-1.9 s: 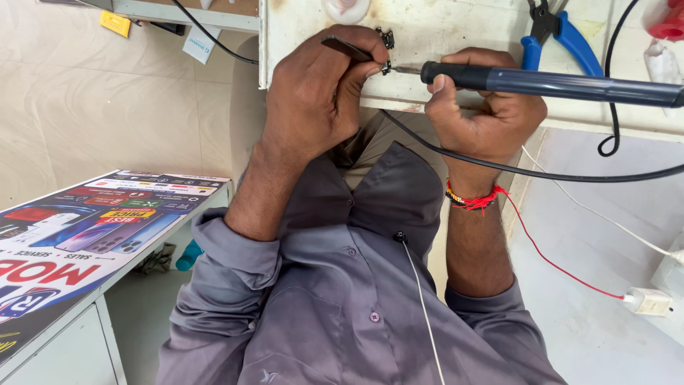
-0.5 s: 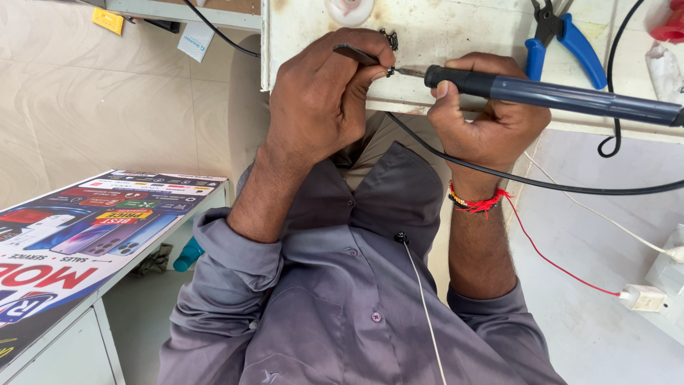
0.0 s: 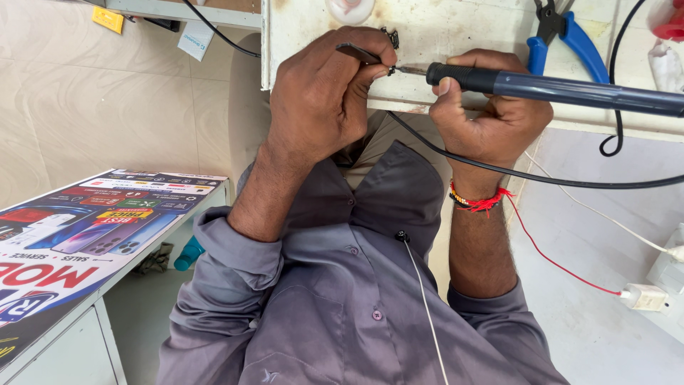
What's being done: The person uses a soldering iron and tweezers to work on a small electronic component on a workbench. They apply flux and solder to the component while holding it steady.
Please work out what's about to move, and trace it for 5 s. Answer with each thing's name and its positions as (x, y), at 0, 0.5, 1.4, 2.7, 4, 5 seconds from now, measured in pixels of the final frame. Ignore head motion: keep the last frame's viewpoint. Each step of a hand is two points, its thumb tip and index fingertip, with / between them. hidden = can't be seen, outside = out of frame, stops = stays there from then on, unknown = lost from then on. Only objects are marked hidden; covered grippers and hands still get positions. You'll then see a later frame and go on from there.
left hand: (381, 61)/(369, 74) (385, 62)/(371, 75) (382, 60)/(368, 79) (381, 62)/(380, 72) (381, 56)/(378, 57) (381, 58)/(379, 69)

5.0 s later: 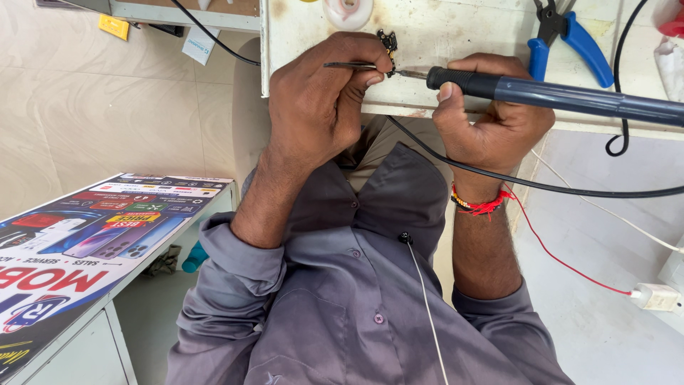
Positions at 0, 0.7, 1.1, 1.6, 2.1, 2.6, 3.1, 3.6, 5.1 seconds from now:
dark metal tweezers: (354, 66) (362, 65) (367, 55) stops
left hand: (378, 61)/(376, 71) (379, 60)/(378, 70) (378, 56)/(359, 87) stops

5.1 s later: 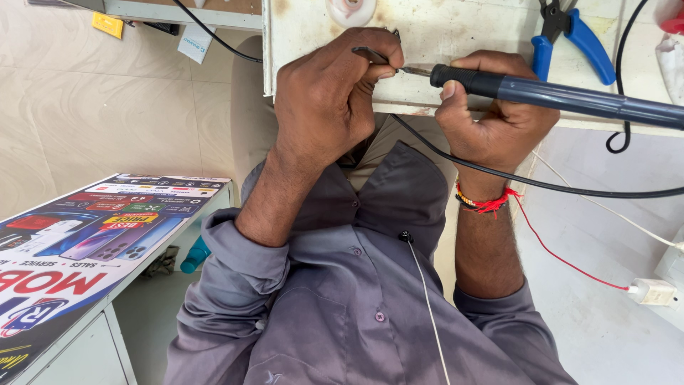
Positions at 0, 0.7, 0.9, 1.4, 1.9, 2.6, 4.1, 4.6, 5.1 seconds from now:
blue-grey soldering iron: (552, 95) (551, 98) (552, 97) (550, 99) (548, 99) (548, 102) (548, 110) (543, 108) (539, 111)

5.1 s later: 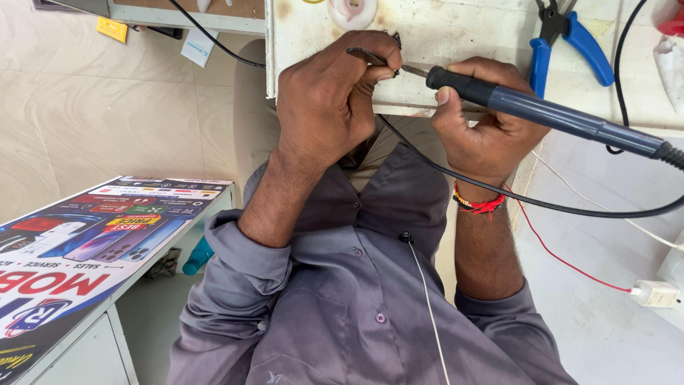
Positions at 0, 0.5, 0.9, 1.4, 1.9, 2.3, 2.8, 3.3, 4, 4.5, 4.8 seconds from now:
blue-grey soldering iron: (538, 111) (539, 111) (537, 111) (532, 120) (534, 117) (534, 118) (516, 142) (503, 145) (506, 113) outside outside
dark metal tweezers: (368, 57) (368, 56) (368, 57) (368, 57) (368, 58) (369, 59) (368, 61) (370, 65) (359, 82) (369, 78) (372, 72)
left hand: (373, 59)/(361, 88) (372, 59)/(360, 90) (371, 59)/(359, 90) (373, 60)/(359, 90) (376, 59)/(361, 91) (375, 59)/(363, 90) (373, 60)/(361, 91) (371, 63)/(381, 71) (361, 71)/(388, 60) (364, 79)/(384, 68) (359, 81)/(381, 66)
right hand: (438, 84)/(455, 74) (437, 84)/(455, 74) (438, 84)/(455, 76) (439, 93)/(454, 76) (441, 92)/(452, 73) (441, 91)/(455, 76) (438, 108)/(447, 88) (442, 113)/(445, 85) (469, 72)/(490, 53) outside outside

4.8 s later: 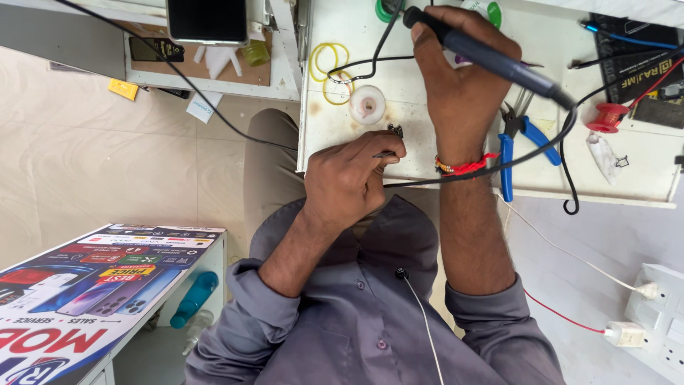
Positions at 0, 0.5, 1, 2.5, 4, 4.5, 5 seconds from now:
blue-grey soldering iron: (489, 58) (485, 45) (486, 46) (506, 206) (500, 200) (499, 203) (494, 210)
right hand: (421, 27)/(430, 13) (414, 18)/(422, 6) (417, 19)/(424, 9) (444, 173)/(454, 168) (440, 170)/(452, 164) (437, 172)/(450, 162) (435, 180)/(446, 169)

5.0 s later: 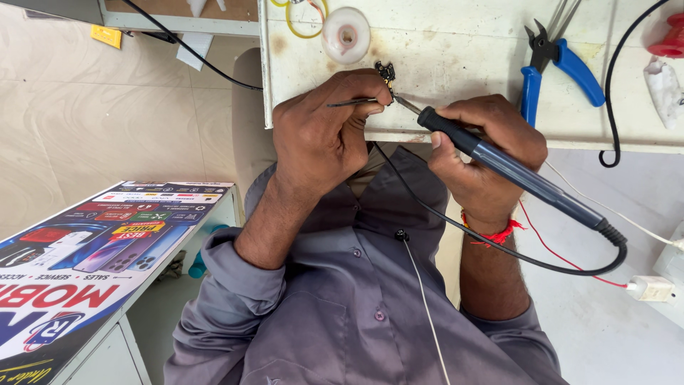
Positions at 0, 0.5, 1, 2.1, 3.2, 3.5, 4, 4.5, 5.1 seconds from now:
blue-grey soldering iron: (504, 166) (499, 169) (494, 174) (501, 151) outside outside outside outside (658, 149)
dark metal tweezers: (354, 103) (354, 103) (356, 104) (349, 112) (359, 96) (374, 91) (368, 91) (370, 105) (362, 99)
flux syringe with blue label: hidden hidden hidden hidden hidden hidden hidden (678, 116) (527, 129)
left hand: (359, 95)/(377, 101) (359, 95)/(376, 103) (362, 96)/(379, 102) (353, 108)/(356, 122) (349, 99)/(364, 101) (362, 100)/(378, 97) (364, 103)/(368, 110) (373, 110)/(372, 127) (377, 99)/(358, 132)
right hand: (432, 129)/(446, 115) (434, 137)/(446, 118) (433, 143)/(444, 125) (473, 119)/(467, 110) outside outside outside outside outside/(643, 73)

